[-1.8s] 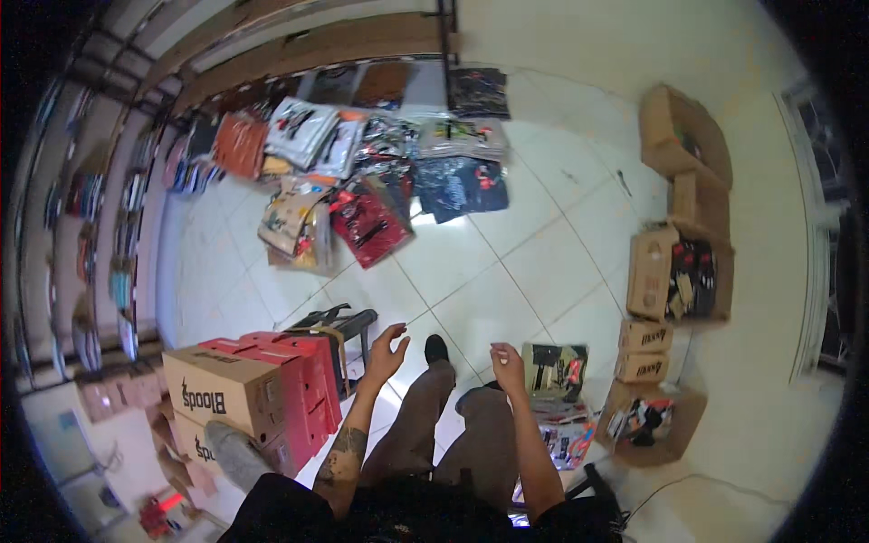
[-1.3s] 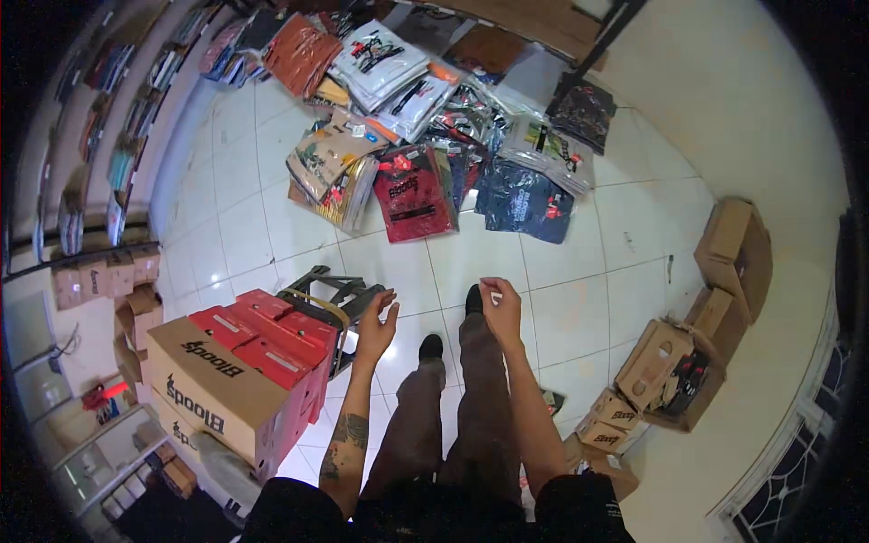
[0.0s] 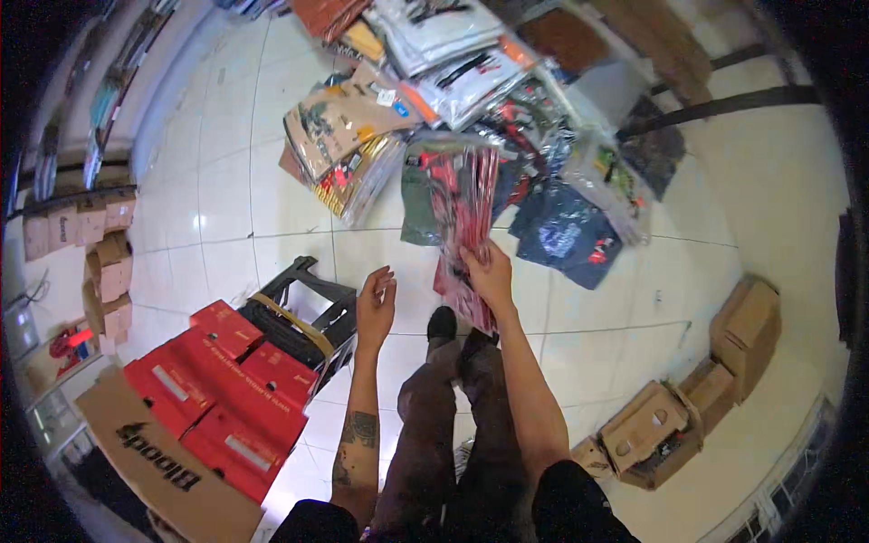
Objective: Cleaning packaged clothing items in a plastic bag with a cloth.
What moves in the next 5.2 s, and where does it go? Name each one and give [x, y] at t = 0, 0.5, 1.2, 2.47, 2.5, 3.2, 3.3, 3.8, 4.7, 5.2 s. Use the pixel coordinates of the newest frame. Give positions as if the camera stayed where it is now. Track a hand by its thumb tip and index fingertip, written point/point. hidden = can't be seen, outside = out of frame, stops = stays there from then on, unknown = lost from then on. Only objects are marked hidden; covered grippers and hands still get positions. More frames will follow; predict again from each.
stack of red shirts in plastic bags: [467, 233] outside outside [146, 505] [147, 504] [161, 500] [168, 502] [172, 495] [179, 482] [174, 484]
grey cleaning cloth: outside outside outside outside outside outside outside outside outside [175, 534]
left hand: [396, 281]/[391, 268] outside/[515, 490] outside [122, 470]/[124, 453] [124, 468]/[127, 451] [131, 463]/[132, 438] [134, 462]/[135, 434] [119, 435]/[133, 416] stops
right hand: [466, 251]/[474, 243] outside outside [189, 534]/[203, 522] [189, 536]/[204, 523] outside outside outside outside [170, 498]/[146, 497]

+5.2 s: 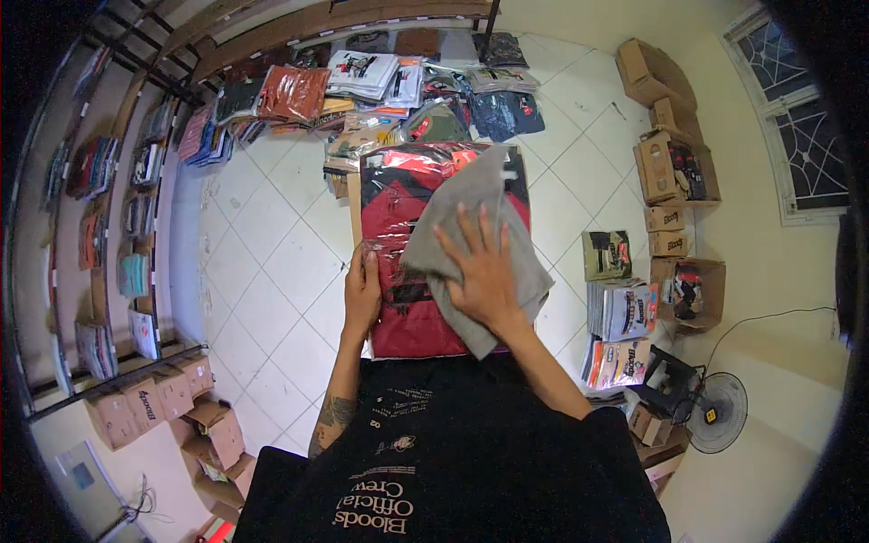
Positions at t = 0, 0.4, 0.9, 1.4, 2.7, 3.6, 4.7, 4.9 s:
grey cleaning cloth: [477, 251] [449, 202] [460, 284] [485, 195] [453, 237] [440, 290] [493, 273] [499, 206]
left hand: [372, 253]/[371, 240] [370, 246]/[374, 233] [367, 249]/[368, 236] [369, 244]/[372, 232] [340, 258]/[364, 234] [338, 262]/[363, 234] [352, 258]/[366, 234] [355, 255]/[367, 232]
right hand: [446, 282]/[433, 228] [413, 205]/[393, 167] [447, 320]/[411, 285] [453, 194]/[444, 152] [423, 262]/[401, 218] [429, 337]/[387, 301] [475, 296]/[450, 256] [471, 221]/[460, 178]

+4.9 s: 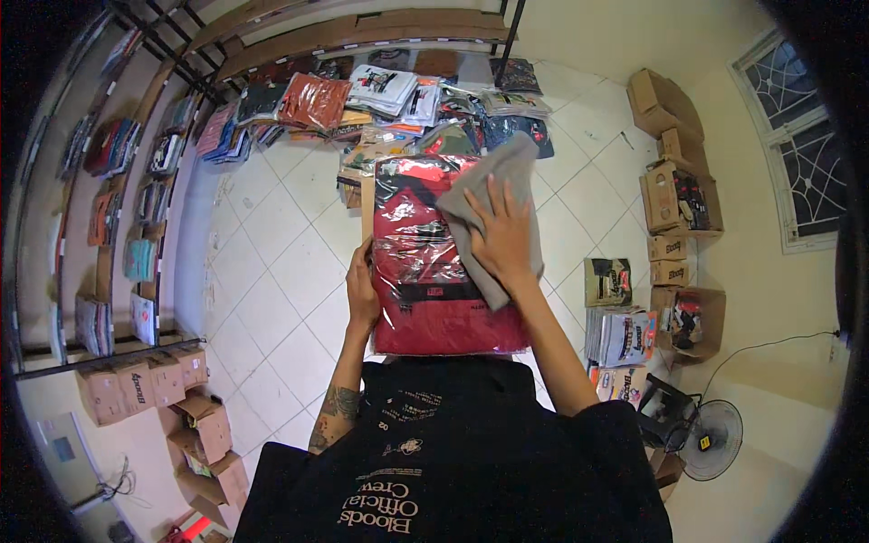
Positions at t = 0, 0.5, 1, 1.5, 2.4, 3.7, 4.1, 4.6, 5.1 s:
grey cleaning cloth: [496, 217] [469, 289] [444, 269] [482, 257] [469, 214] [547, 292] [578, 298] [463, 261] [483, 261]
left hand: [359, 256]/[372, 237] [354, 259]/[370, 239] [356, 258]/[371, 240] [353, 257]/[371, 237] [354, 257]/[374, 236] [438, 171]/[430, 160] [430, 287]/[453, 267] [432, 337]/[433, 319] [431, 337]/[441, 311]
right hand: [471, 233]/[462, 191] [452, 324]/[423, 286] [420, 304]/[393, 267] [451, 280]/[435, 239] [437, 229]/[423, 190] [573, 289]/[553, 279] [611, 295]/[593, 272] [459, 300]/[423, 266] [506, 309]/[466, 277]

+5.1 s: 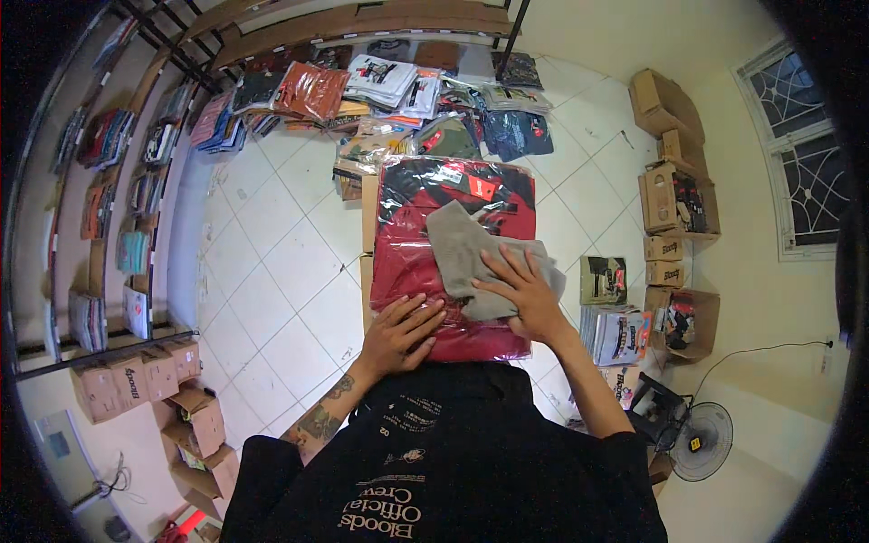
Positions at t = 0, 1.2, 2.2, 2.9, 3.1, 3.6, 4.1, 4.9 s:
grey cleaning cloth: [489, 265] [428, 249] [457, 201] [442, 191] [489, 190] [429, 192] [455, 207] [513, 250]
left hand: [433, 339]/[444, 314] [429, 337]/[439, 316] [431, 336]/[445, 310] [431, 334]/[445, 310] [433, 335]/[447, 310] [433, 334]/[446, 309] [433, 335]/[446, 312] [451, 172]/[446, 157]
right hand: [510, 313]/[471, 280] [421, 289]/[379, 261] [464, 236]/[429, 207] [429, 223]/[403, 191] [476, 218]/[474, 188] [403, 227]/[400, 199] [431, 243]/[429, 215] [505, 289]/[526, 275]

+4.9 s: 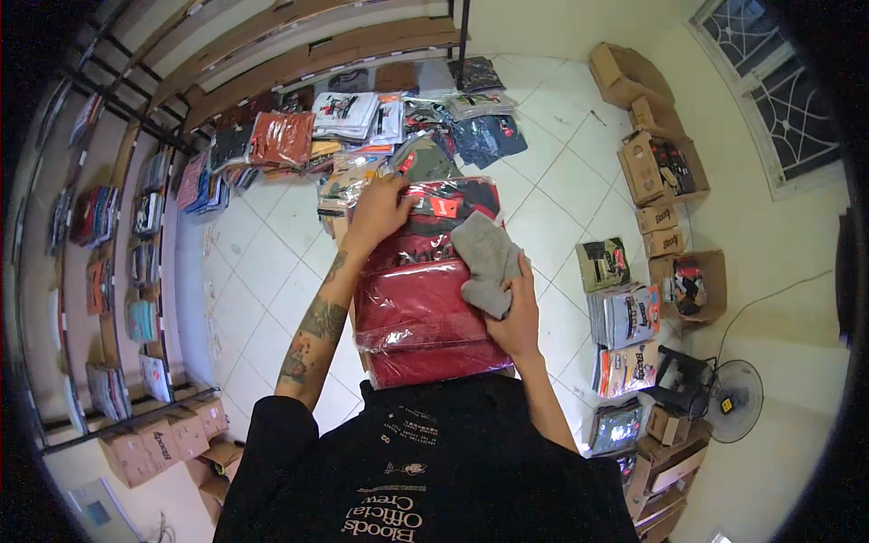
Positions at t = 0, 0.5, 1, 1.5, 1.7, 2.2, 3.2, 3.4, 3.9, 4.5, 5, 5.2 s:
grey cleaning cloth: [487, 261] [545, 272] [469, 260] [458, 265] [458, 265] [462, 266] [452, 254] [386, 233] [450, 200] [416, 208] [463, 208] [481, 250]
left hand: [413, 198]/[406, 184] [401, 252]/[411, 233] [424, 338]/[428, 322] [426, 340]/[429, 324] [428, 338]/[431, 320] [427, 338]/[430, 323] [429, 337]/[436, 316] [428, 336]/[433, 314] [429, 335]/[436, 311] [426, 332]/[432, 309] [425, 292]/[419, 293] [413, 223]/[407, 211]
right hand: [488, 300]/[505, 282] [555, 273]/[548, 260] [469, 301]/[453, 260] [454, 306]/[411, 277] [464, 300]/[426, 270] [457, 316]/[416, 280] [454, 295]/[410, 263] [378, 269]/[335, 256] [457, 231]/[414, 208] [417, 239]/[373, 231] [489, 237]/[461, 214] [515, 281]/[489, 246]

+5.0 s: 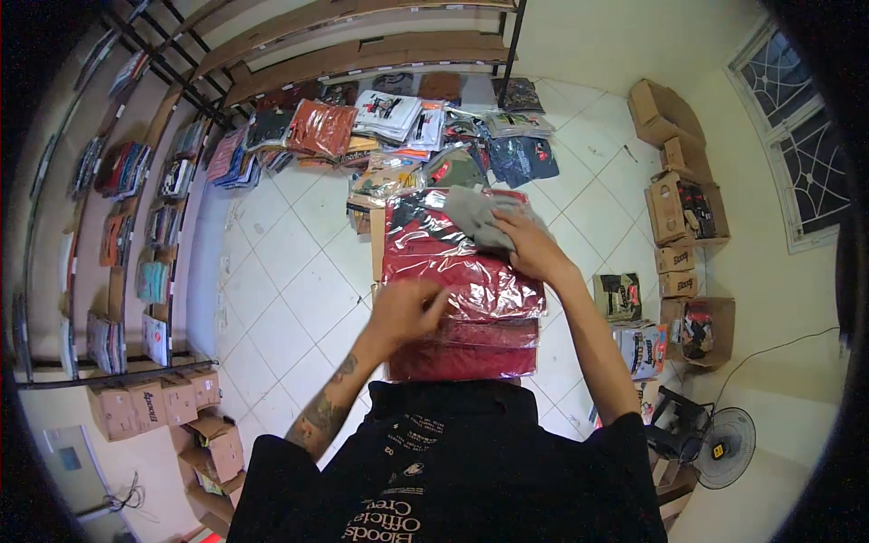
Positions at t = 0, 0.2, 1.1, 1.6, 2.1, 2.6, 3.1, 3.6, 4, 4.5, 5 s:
grey cleaning cloth: [492, 220] [505, 262] [584, 304] [486, 265] [495, 259] [434, 263] [440, 258] [488, 259] [445, 260] [432, 243] [441, 217]
left hand: [447, 294]/[440, 295] [443, 227]/[439, 214] [441, 260]/[444, 250] [464, 337]/[462, 310] [470, 338]/[470, 307] [462, 346]/[460, 323] [468, 336]/[461, 317] [472, 336]/[471, 310] [471, 343]/[464, 325] [471, 341]/[474, 312] [471, 343]/[475, 311]
right hand: [514, 251]/[489, 225] [533, 296]/[513, 259] [611, 308]/[603, 294] [473, 285]/[452, 256] [490, 291]/[464, 246] [428, 301]/[390, 263] [439, 292]/[396, 260] [496, 295]/[456, 257] [451, 299]/[408, 260] [436, 276]/[393, 246] [455, 250]/[409, 228]

